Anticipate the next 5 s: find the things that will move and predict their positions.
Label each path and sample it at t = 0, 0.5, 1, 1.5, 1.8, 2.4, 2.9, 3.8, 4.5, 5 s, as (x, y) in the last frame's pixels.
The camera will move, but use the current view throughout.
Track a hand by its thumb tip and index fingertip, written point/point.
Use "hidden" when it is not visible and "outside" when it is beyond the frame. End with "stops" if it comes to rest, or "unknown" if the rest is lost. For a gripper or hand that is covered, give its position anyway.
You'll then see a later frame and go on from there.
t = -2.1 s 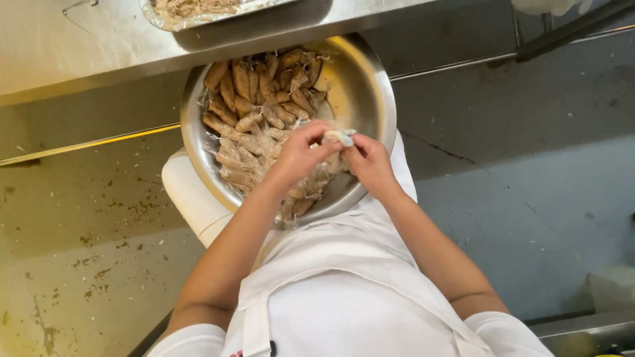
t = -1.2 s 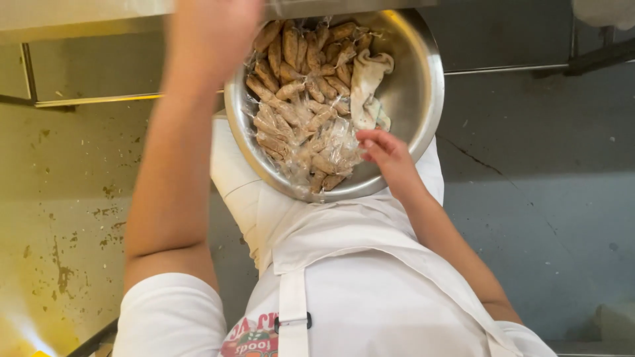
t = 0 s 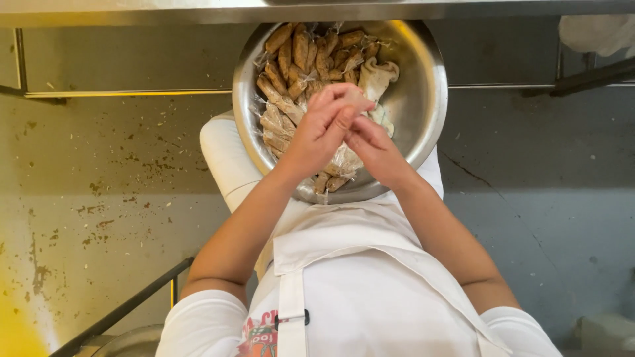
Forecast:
plastic-wrapped sausage: (327, 132) (338, 162) (346, 148) (449, 127) (388, 129) (315, 140) (346, 101) (355, 114) (354, 137) (349, 141)
left hand: (350, 106)/(370, 105) (300, 71)/(313, 93) (330, 144)/(341, 134) outside (351, 91)/(344, 48) (283, 47)/(289, 45) (200, 9)/outside unknown
right hand: (341, 134)/(332, 123) (344, 138)/(338, 144) (347, 137)/(340, 143) (449, 107)/(436, 119) (379, 104)/(377, 111) (329, 124)/(327, 126) (369, 84)/(365, 92) (373, 108)/(371, 107) (365, 126)/(365, 121) (364, 141)/(365, 134)

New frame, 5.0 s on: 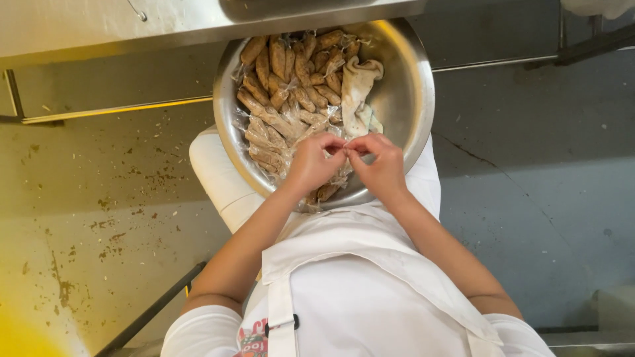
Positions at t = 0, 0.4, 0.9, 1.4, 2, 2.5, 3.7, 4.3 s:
off-white wiping cloth: (359, 94) (359, 94) (361, 133) (332, 81) stops
plastic-wrapped sausage: (332, 155) (372, 148) (370, 144) (341, 118) hidden hidden hidden hidden
plastic-wrapped sausage: hidden hidden hidden hidden hidden (323, 142) (331, 141) (386, 130)
left hand: (347, 153)/(348, 147) (368, 113)/(369, 109) (372, 118)/(371, 116) (355, 138)/(348, 101) (290, 110)/(289, 102) (299, 133)/(301, 131) (325, 135)/(320, 128) (218, 47)/outside
right hand: (348, 153)/(348, 146) (374, 127)/(368, 128) (372, 121)/(367, 124) (363, 107)/(355, 96) (321, 146)/(310, 154) (321, 120)/(311, 121) (335, 132)/(331, 138) (371, 109)/(362, 111)

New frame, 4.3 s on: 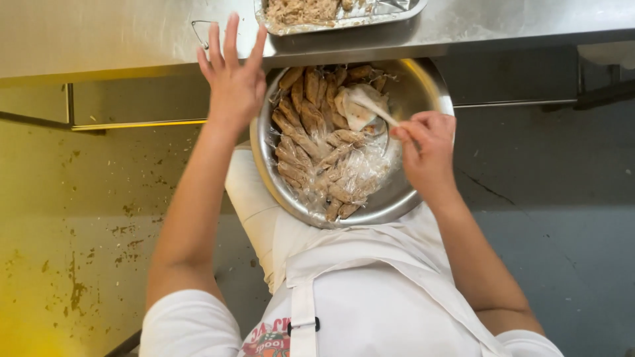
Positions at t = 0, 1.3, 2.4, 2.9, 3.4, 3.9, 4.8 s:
off-white wiping cloth: (361, 106) (361, 106) (361, 106) (361, 106) (361, 106) (374, 109) (382, 106)
plastic-wrapped sausage: (410, 151) (346, 154) (372, 162) (359, 172) (352, 167) (399, 158) hidden
left hand: (265, 71)/(268, 29) (314, 86)/(290, 32) (320, 106)/(311, 69) (366, 163)/(366, 164) (364, 162)/(365, 161) (362, 126)/(361, 119) (342, 95)/(338, 61)
right hand: (398, 131)/(389, 133) (363, 148)/(360, 148) (386, 160)/(384, 157) (371, 161)/(369, 156) (371, 164)/(369, 161) (402, 140)/(394, 141) (357, 133)/(349, 125)

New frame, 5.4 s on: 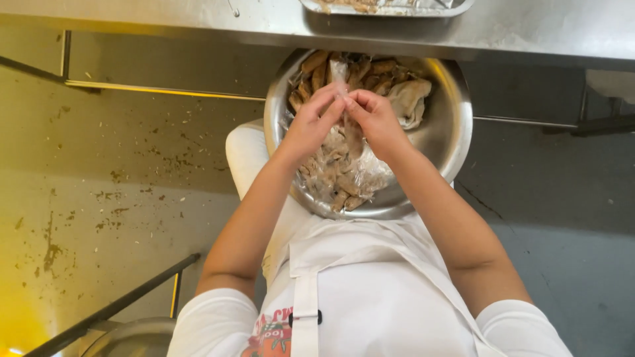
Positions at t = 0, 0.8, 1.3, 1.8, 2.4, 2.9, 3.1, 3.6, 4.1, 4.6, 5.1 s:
plastic-wrapped sausage: (353, 137) (408, 151) (449, 161) (416, 160) (366, 123) (361, 150) (361, 162) (364, 160) (397, 158) (403, 153) (397, 156)
left hand: (340, 102)/(343, 92) (352, 147)/(368, 128) (363, 51)/(363, 61) (342, 57)/outside (380, 143)/(385, 152) (375, 145)/(376, 140) (370, 153)/(371, 153) (375, 159)/(376, 157) (391, 146)/(390, 141) (404, 167)/(398, 154) (398, 164)/(403, 146)
right hand: (345, 101)/(338, 104) (357, 141)/(356, 153) (450, 137)/(438, 145) (416, 149)/(406, 152) (375, 123)/(376, 122) (376, 145)/(377, 141) (373, 152)/(374, 148) (382, 160)/(381, 156) (414, 160)/(406, 153) (452, 139)/(442, 131) (412, 151)/(417, 140)

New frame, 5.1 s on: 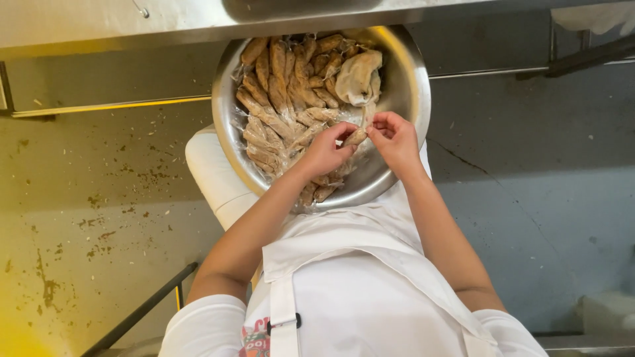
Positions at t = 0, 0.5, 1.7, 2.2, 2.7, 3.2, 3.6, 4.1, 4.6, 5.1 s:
off-white wiping cloth: (358, 77) (358, 77) (358, 77) (383, 118) (378, 119) (353, 97) stops
plastic-wrapped sausage: (355, 138) (362, 132) (371, 133) (395, 144) (386, 144) (364, 120) hidden hidden hidden hidden
plastic-wrapped sausage: hidden hidden hidden hidden hidden hidden hidden (298, 153) (321, 159) (348, 148)
left hand: (358, 146)/(360, 127) (371, 133)/(373, 120) (384, 116)/(384, 124) (378, 123)/(379, 107) (383, 113)/(384, 107) (373, 139)/(365, 97) (231, 70)/(229, 25) (272, 95)/(287, 102) (303, 134)/(318, 116) (328, 104)/(327, 106)
right hand: (370, 130)/(373, 118) (378, 133)/(377, 117) (379, 133)/(373, 131) (402, 120)/(393, 125) (384, 128)/(378, 135) (382, 114)/(373, 105) (285, 135)/(289, 139) (290, 121)/(281, 119) (314, 131)/(308, 141) (359, 121)/(353, 133)

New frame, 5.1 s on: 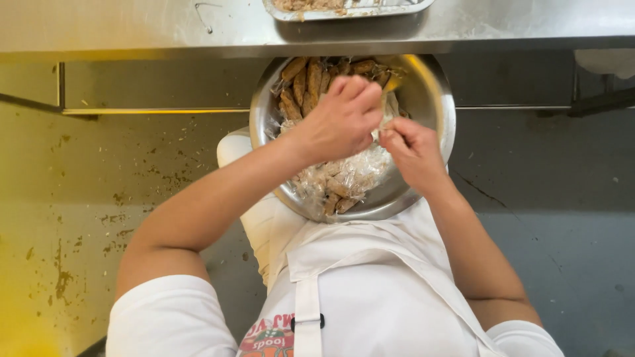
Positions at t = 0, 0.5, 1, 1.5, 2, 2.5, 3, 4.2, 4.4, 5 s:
off-white wiping cloth: (389, 107) (389, 107) (389, 107) (389, 107) (389, 107) (389, 107) (407, 127) (378, 109) stops
plastic-wrapped sausage: (378, 158) (406, 150) (345, 152) (347, 157) (351, 155) (375, 157) (418, 156) hidden hidden hidden
plastic-wrapped sausage: hidden hidden hidden hidden hidden hidden hidden hidden (353, 139) (353, 197)
left hand: (364, 115)/(364, 117) (288, 68)/(288, 24) (347, 126)/(352, 133) (352, 150)/(354, 148) (364, 154)/(362, 152) (383, 154)/(382, 152) (400, 133)/(398, 117) (316, 126)/(317, 120) (347, 175)/(347, 168) (325, 126)/(331, 130)
right hand: (391, 133)/(384, 143) (399, 127)/(394, 130) (356, 134)/(355, 131) (362, 146)/(359, 137) (371, 149)/(372, 140) (385, 155)/(380, 150) (420, 136)/(413, 137) (329, 151)/(340, 145) (362, 144)/(361, 152) (352, 176)/(348, 182)

